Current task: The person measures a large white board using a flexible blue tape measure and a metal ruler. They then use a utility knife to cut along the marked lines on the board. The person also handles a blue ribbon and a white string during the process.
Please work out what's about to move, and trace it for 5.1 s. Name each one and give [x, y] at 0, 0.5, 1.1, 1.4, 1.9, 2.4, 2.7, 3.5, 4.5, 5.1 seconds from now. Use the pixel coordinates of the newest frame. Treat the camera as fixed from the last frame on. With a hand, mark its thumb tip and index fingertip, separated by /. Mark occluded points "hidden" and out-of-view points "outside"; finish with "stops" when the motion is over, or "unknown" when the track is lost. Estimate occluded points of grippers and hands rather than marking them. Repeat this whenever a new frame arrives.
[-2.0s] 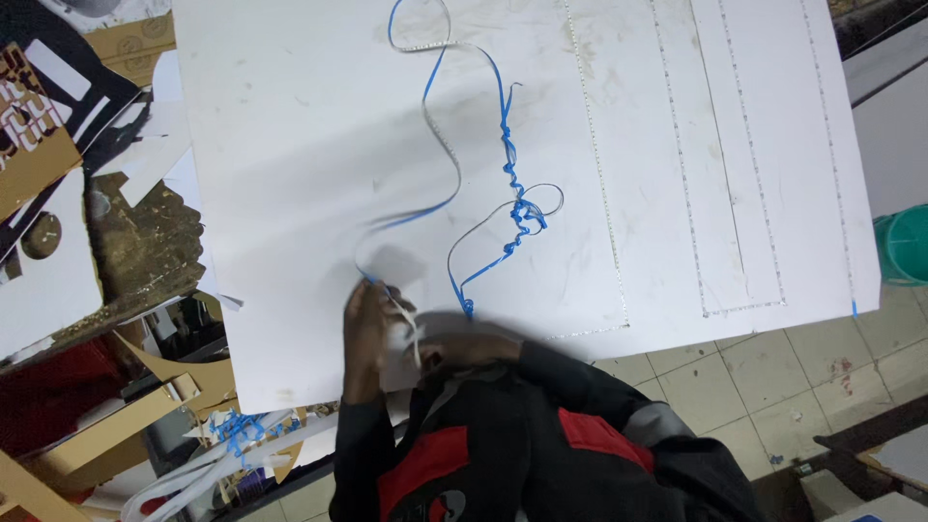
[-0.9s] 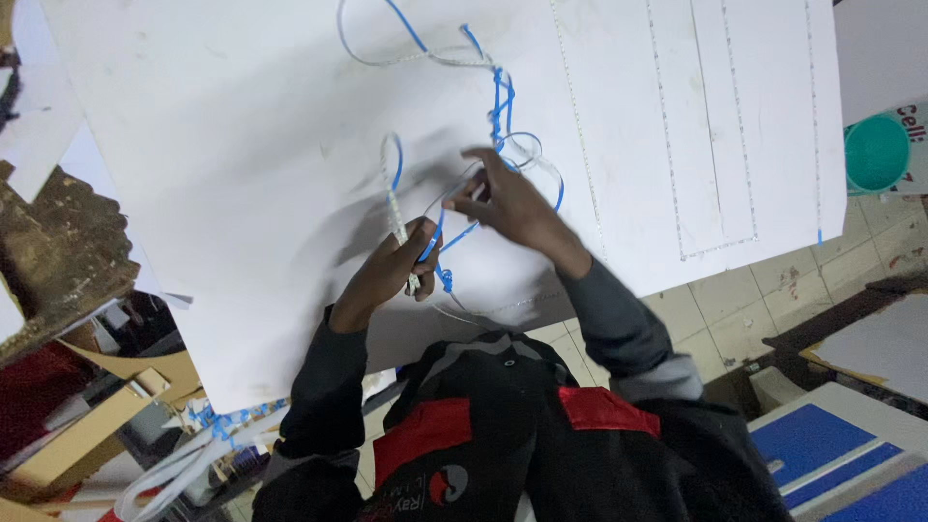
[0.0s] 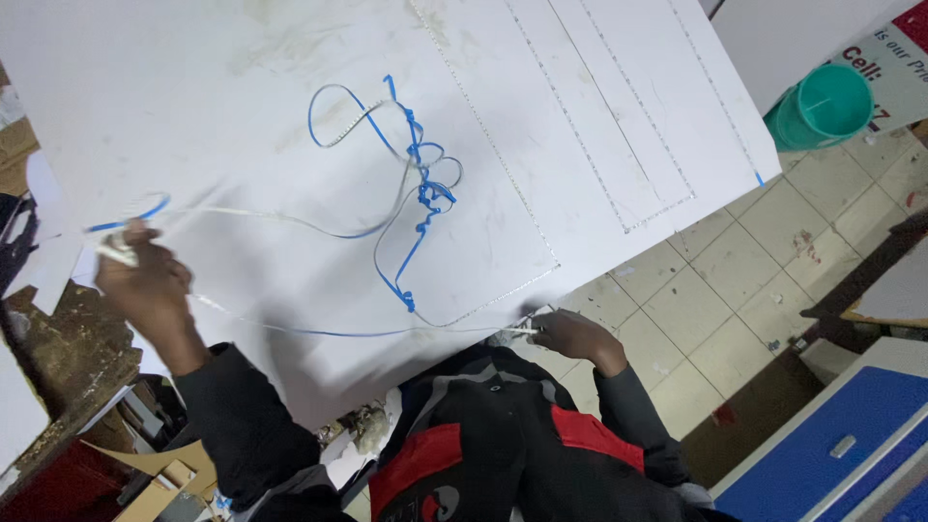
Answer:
LED strip with blue backing: [394, 203] [362, 164] [400, 186] [408, 210] stops
flat metal file: hidden hidden hidden hidden hidden hidden outside [749, 170] [736, 174] [734, 172]
left hand: [131, 227]/[151, 236] [27, 173]/outside [562, 225]/[560, 226] [556, 216]/[547, 210] [678, 119]/[669, 130] [713, 105]/[707, 111] [745, 80]/[734, 87] [745, 199]/[727, 214] [704, 184]/[712, 212] [724, 186]/[718, 209]
right hand: [527, 346]/[525, 337] [397, 203]/[399, 127] [580, 237]/[575, 224] [644, 191]/[630, 183] outside unknown

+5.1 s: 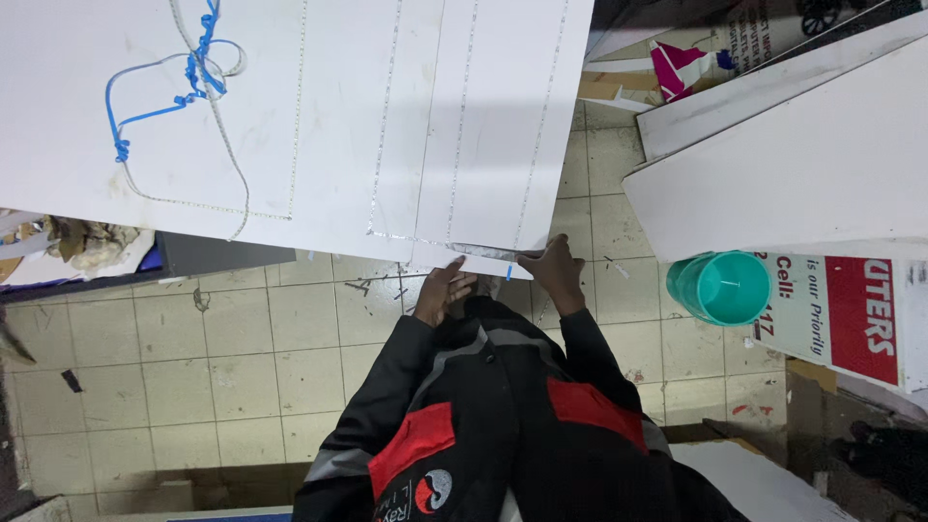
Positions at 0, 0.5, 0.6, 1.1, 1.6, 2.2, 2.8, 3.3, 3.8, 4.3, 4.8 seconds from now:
flat metal file: [502, 254] [508, 250] [504, 251] [427, 233] [419, 235] [421, 236] [424, 237] [425, 235] [369, 225] [300, 216] [360, 226]
left hand: [468, 256]/[462, 273] [418, 262]/[411, 268] [396, 260]/[388, 267] [359, 230]/[374, 234] [368, 224]/[373, 233] [373, 223]/[375, 246] [375, 219]/[380, 233] [375, 218]/[379, 232] [272, 237]/[286, 256] [248, 209]/[260, 205] [316, 222]/[328, 229]
right hand: [505, 257]/[545, 252] [522, 263]/[539, 267] [520, 261]/[536, 265] [438, 239]/[455, 245] [426, 243]/[449, 245] [427, 242]/[461, 239] [439, 237]/[455, 237] [439, 234]/[449, 238] [394, 233]/[405, 237] [325, 229]/[340, 234] [361, 238]/[380, 238]

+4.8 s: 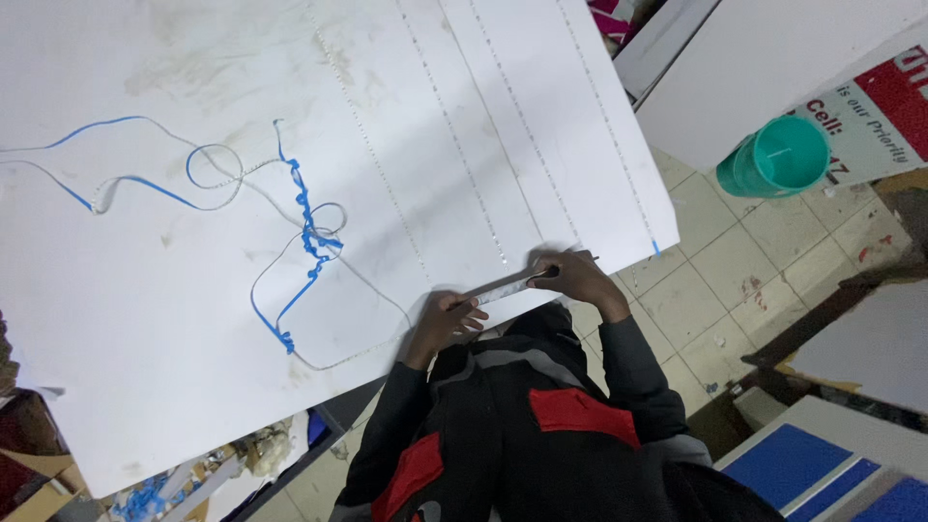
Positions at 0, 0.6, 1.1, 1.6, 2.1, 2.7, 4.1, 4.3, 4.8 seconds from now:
flat metal file: [515, 283] [647, 219] [630, 229] [633, 228] [636, 230] [637, 231] [493, 287] stops
left hand: [484, 300]/[482, 303] [628, 251]/[632, 261] [601, 244]/[602, 253] [593, 245]/[597, 250] [593, 244]/[596, 252] [594, 246]/[596, 257] [454, 317]/[462, 323] [446, 313]/[455, 316] [441, 307]/[453, 318]
right hand: [526, 291]/[533, 283] [657, 222]/[665, 215] [641, 231]/[653, 213] [642, 232]/[649, 228] [648, 231]/[651, 223] [654, 229]/[659, 206] [519, 288]/[518, 281] [509, 289]/[511, 282] [507, 290]/[508, 275]

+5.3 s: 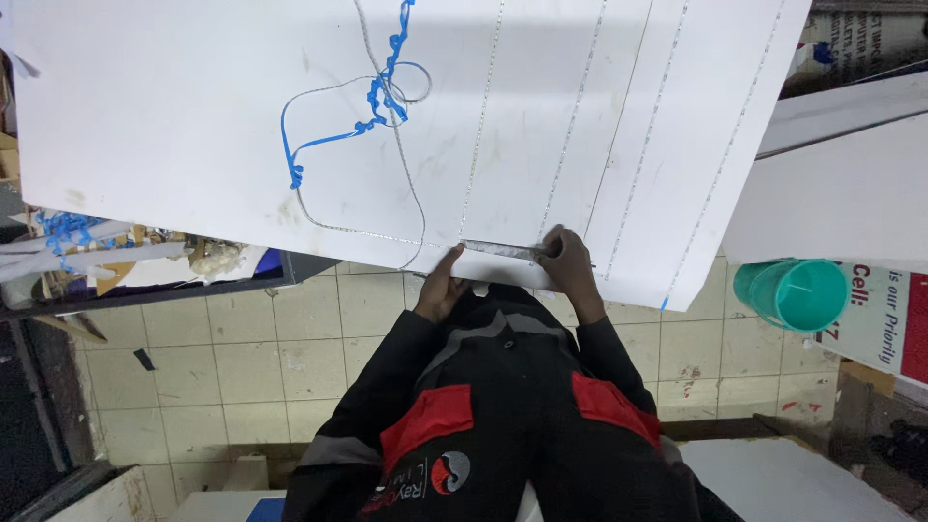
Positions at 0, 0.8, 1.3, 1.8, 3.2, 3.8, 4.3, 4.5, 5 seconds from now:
flat metal file: [513, 252] [460, 225] [438, 227] [430, 230] [442, 227] [440, 228] [434, 233] [430, 239] [418, 239]
left hand: [468, 246]/[468, 251] [375, 263]/[407, 297] [334, 219]/[340, 215] [384, 235]/[384, 227] [382, 234]/[390, 245] [386, 223]/[391, 230] stops
right hand: [533, 263]/[544, 249] [489, 241]/[488, 237] [459, 235]/[463, 232] [450, 241]/[464, 225] [467, 245]/[476, 229] [464, 241]/[469, 226] [451, 250]/[461, 245] [443, 258]/[451, 247] [432, 255]/[430, 243]

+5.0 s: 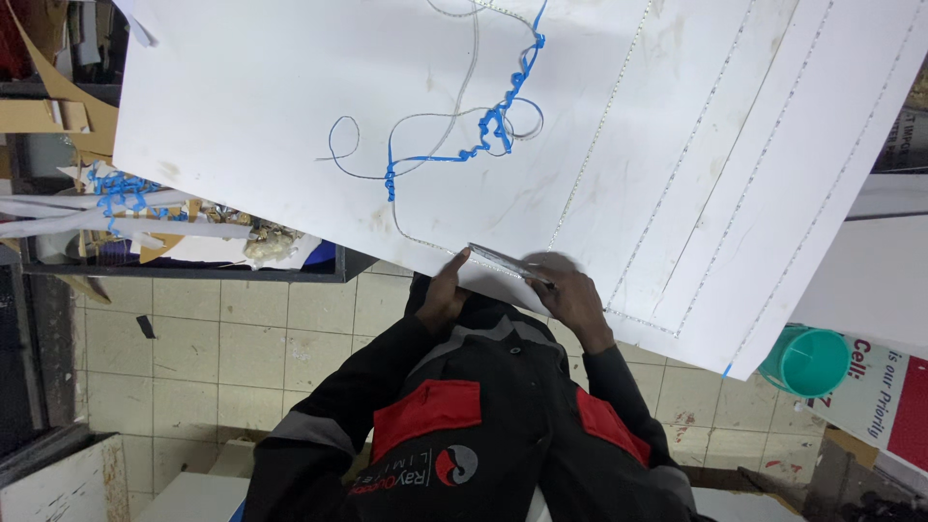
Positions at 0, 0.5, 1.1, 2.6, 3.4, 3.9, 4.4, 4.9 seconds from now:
flat metal file: [513, 267] [517, 260] [514, 264] [665, 188] stops
left hand: [472, 248]/[470, 249] [469, 246]/[464, 250] [473, 246]/[470, 253] [462, 268]/[465, 244] [483, 257]/[465, 255] [476, 273]/[411, 252] [479, 256]/[478, 255] [476, 254]/[475, 256]
right hand: [524, 284]/[521, 272] [525, 282]/[519, 266] [528, 286]/[519, 271] [372, 205]/[357, 203] [484, 241]/[494, 232] [478, 248]/[487, 241] [488, 247]/[493, 240] [482, 225]/[487, 215]

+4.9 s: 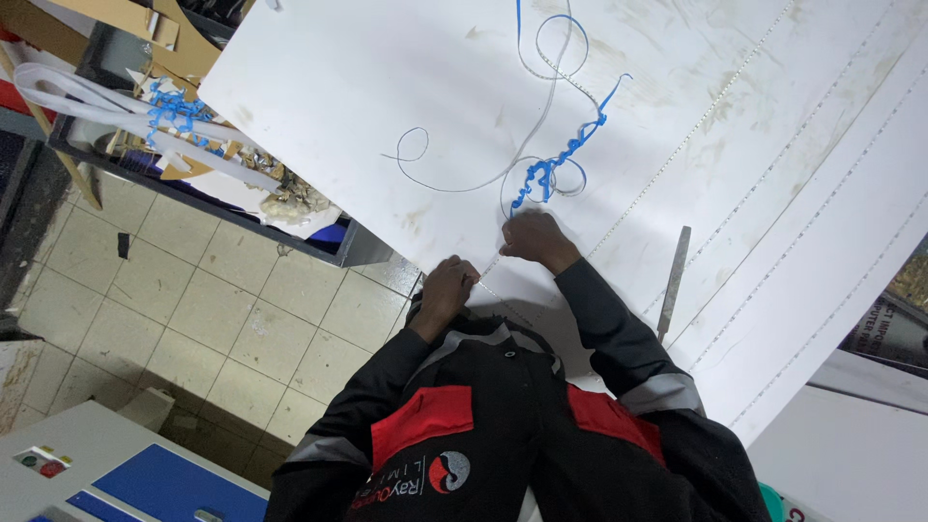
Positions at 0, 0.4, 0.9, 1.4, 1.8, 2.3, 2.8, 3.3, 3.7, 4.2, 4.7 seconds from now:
large white board: [602, 171] [602, 171] [602, 171] [602, 171] [602, 171] [602, 171] [602, 171] [606, 157] [579, 168] [568, 135] [586, 185]
left hand: [483, 281]/[481, 283] [484, 278]/[474, 280] [486, 274]/[473, 278] [474, 293]/[500, 277] [478, 290]/[498, 282] [485, 302]/[497, 283] [480, 310]/[499, 296] [503, 352]/[473, 332] [575, 394]/[570, 388] [560, 378]/[546, 367] [567, 381]/[526, 398]
right hand: [498, 256]/[506, 250] [502, 252]/[506, 248] [501, 252]/[505, 248] [501, 249]/[506, 245] [499, 251]/[507, 244] [495, 255]/[488, 243] [489, 308]/[490, 264] [757, 396]/[816, 415] [764, 443]/[773, 432] [757, 452]/[752, 442] [737, 333]/[742, 322]

